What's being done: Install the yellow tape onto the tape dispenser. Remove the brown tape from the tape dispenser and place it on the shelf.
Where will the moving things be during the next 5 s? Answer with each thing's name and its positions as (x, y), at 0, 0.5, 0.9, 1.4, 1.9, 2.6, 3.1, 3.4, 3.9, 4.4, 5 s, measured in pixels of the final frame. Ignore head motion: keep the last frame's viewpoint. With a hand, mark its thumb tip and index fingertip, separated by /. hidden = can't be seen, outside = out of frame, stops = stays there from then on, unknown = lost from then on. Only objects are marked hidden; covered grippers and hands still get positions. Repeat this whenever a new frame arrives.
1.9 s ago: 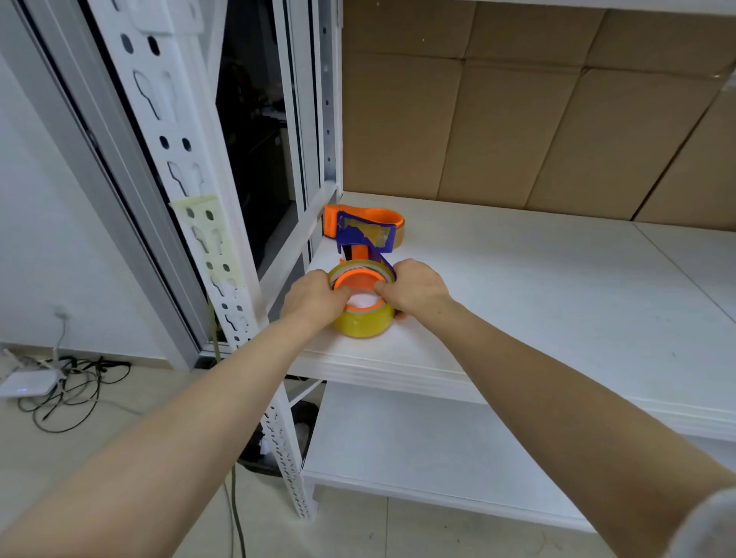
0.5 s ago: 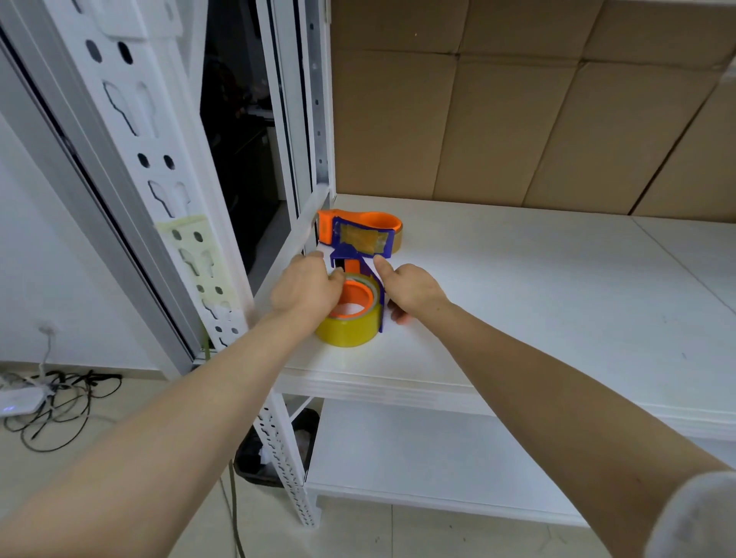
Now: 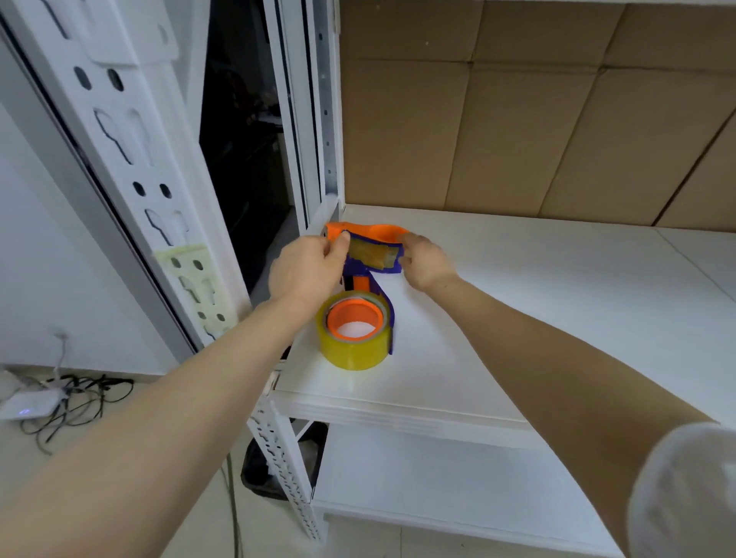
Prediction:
blue and orange tape dispenser: (370, 249) (374, 245) (447, 278) (463, 295) (466, 297) (448, 308) (462, 309) stops
brown tape roll: (419, 271) (436, 287) (450, 299) (464, 320) (454, 320) (442, 307) (514, 260) (617, 284) outside outside outside
left hand: (343, 227)/(336, 264) (344, 233)/(350, 261) (450, 305)/(420, 268) (486, 343)/(472, 310) (476, 346)/(433, 275) (420, 295)/(418, 290) (457, 229)/(469, 255) (598, 250)/(612, 283) outside outside outside
right hand: (405, 258)/(402, 245) (397, 246)/(392, 239) (477, 281)/(460, 286) (477, 286)/(480, 287) (517, 300)/(490, 278) (467, 332)/(450, 319) (528, 240)/(517, 246) (653, 268)/(616, 269) outside outside outside

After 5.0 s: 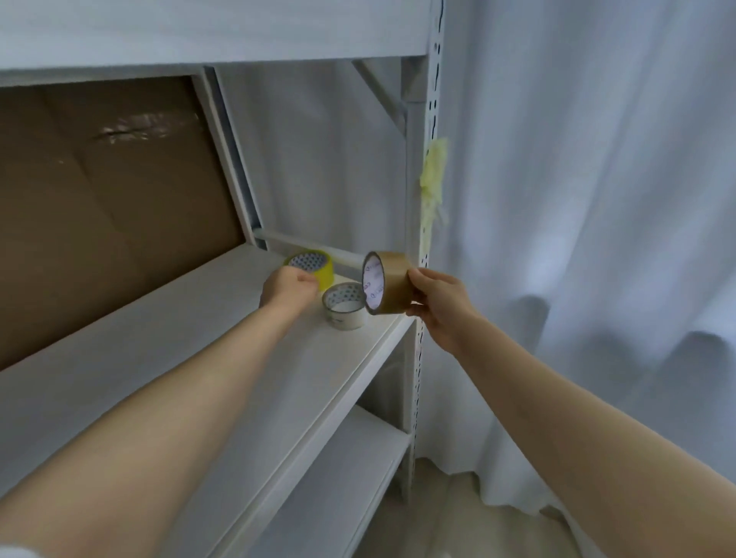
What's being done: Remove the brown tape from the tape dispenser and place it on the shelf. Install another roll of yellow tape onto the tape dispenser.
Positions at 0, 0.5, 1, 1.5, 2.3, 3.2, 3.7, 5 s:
brown tape roll: (386, 283) (351, 229) (334, 223) (307, 271) hidden hidden hidden hidden
yellow tape roll: (311, 269) (312, 271) (303, 272) (217, 267) outside hidden hidden hidden
left hand: (313, 285)/(320, 290) (320, 279)/(316, 260) (313, 270)/(301, 272) (224, 260)/(218, 261) outside unknown
right hand: (409, 274)/(402, 275) (368, 225)/(356, 218) (349, 216)/(336, 208) (313, 276)/(301, 277) outside unknown

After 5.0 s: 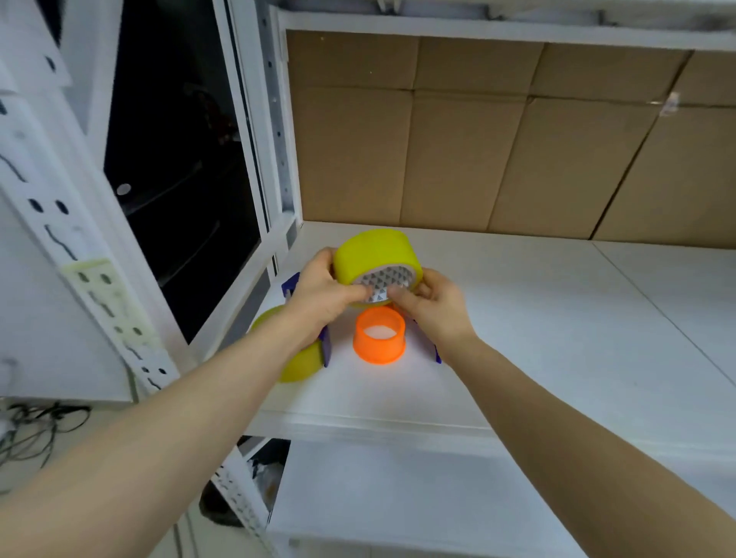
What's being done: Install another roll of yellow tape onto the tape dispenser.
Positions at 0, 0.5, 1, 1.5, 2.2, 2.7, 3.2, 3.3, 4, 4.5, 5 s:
blue and orange tape dispenser: (389, 331) (389, 331) (389, 331) (389, 331) (394, 306) (396, 318) (396, 313) stops
yellow tape roll: (377, 266) (376, 270) (389, 285) (387, 306) (380, 328) (403, 323) (398, 326) (399, 327) (400, 333) stops
left hand: (378, 295)/(359, 261) (381, 266)/(373, 261) (385, 261)/(382, 267) (347, 250)/(344, 283) (359, 296)/(369, 312) (398, 316)/(405, 311) (389, 315)/(399, 323) (392, 318)/(403, 322) (396, 316)/(408, 325) (401, 330)/(418, 331) (397, 322)/(414, 327)
right hand: (394, 289)/(397, 278) (405, 282)/(422, 264) (421, 274)/(418, 270) (382, 320)/(373, 286) (368, 355)/(382, 323) (413, 333)/(417, 318) (406, 361)/(411, 349) (414, 363)/(415, 352) (406, 349)/(420, 340) (412, 307)/(402, 328) (408, 348)/(399, 329)

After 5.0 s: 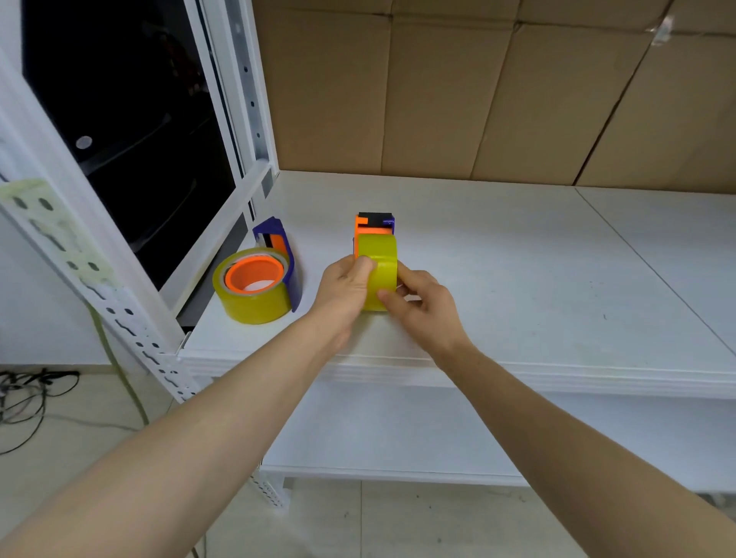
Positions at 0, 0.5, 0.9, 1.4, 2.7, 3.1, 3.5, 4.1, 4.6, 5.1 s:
yellow tape roll: (376, 273) (375, 272) (378, 273) (375, 272) (373, 272) (372, 272) (373, 272) (388, 273) (409, 264) (437, 255)
left hand: (372, 259)/(389, 262) (373, 256)/(389, 265) (376, 258)/(390, 260) (377, 256)/(389, 261) (372, 257)/(382, 264) (371, 246)/(382, 264) (370, 244)/(378, 269) (391, 276)/(396, 265) (392, 244)/(391, 242) (359, 217)/(367, 229)
right hand: (383, 285)/(374, 267) (379, 283)/(383, 253) (393, 271)/(392, 253) (387, 289)/(385, 274) (383, 293)/(383, 276) (380, 286)/(383, 269) (378, 250)/(378, 221) (397, 228)/(396, 231) (424, 217)/(417, 225) (453, 208)/(448, 211)

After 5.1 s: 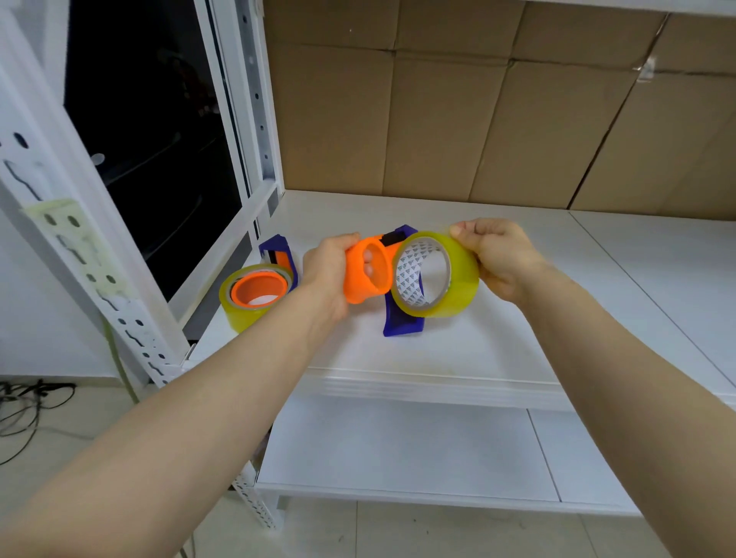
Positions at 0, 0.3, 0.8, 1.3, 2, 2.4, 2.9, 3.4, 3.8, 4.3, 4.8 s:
blue and orange tape dispenser: (384, 277) (381, 273) (410, 286) (394, 238) (393, 254) (394, 266) (393, 270) (395, 277) (398, 281) stops
yellow tape roll: (435, 274) (440, 259) (414, 260) (400, 272) (402, 284) (402, 290) (398, 298) (389, 302) (383, 305) stops
left hand: (361, 237)/(369, 248) (361, 227)/(379, 245) (395, 219)/(424, 245) (420, 281)/(416, 248) (427, 323)/(411, 280) (430, 318)/(419, 289) (414, 312)/(412, 297) (400, 301)/(402, 299) (396, 292)/(397, 306) (397, 287)/(393, 302) (395, 286)/(396, 296)
right hand: (450, 230)/(445, 233) (457, 238)/(442, 228) (426, 240)/(414, 234) (427, 239)/(425, 236) (409, 244)/(404, 240) (413, 250)/(405, 245) (410, 236)/(413, 224) (416, 226)/(423, 213) (415, 226)/(425, 212) (417, 226)/(426, 216) (413, 248)/(422, 231)

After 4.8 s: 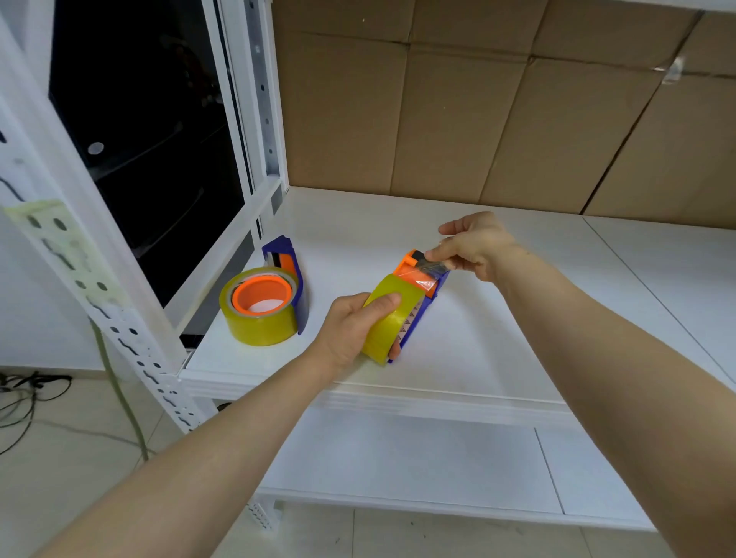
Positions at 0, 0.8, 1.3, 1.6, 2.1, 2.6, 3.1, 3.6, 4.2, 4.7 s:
blue and orange tape dispenser: (412, 296) (408, 298) (408, 304) (413, 310) (422, 317) (423, 317) (421, 313) (419, 315) (423, 310) (423, 310)
left hand: (408, 298)/(409, 307) (403, 283)/(406, 308) (410, 278)/(409, 298) (416, 270)/(422, 258) (442, 274)/(409, 290) (445, 285)/(417, 297) (447, 295)/(420, 303) (438, 291)/(432, 299) (436, 288)/(425, 302) (435, 288)/(425, 292)
right hand: (426, 255)/(436, 237) (421, 257)/(426, 241) (417, 258)/(430, 250) (432, 266)/(443, 253) (445, 285)/(457, 272) (447, 286)/(459, 272) (442, 273)/(457, 260) (431, 264)/(445, 252) (418, 265)/(429, 252) (416, 264)/(428, 251)

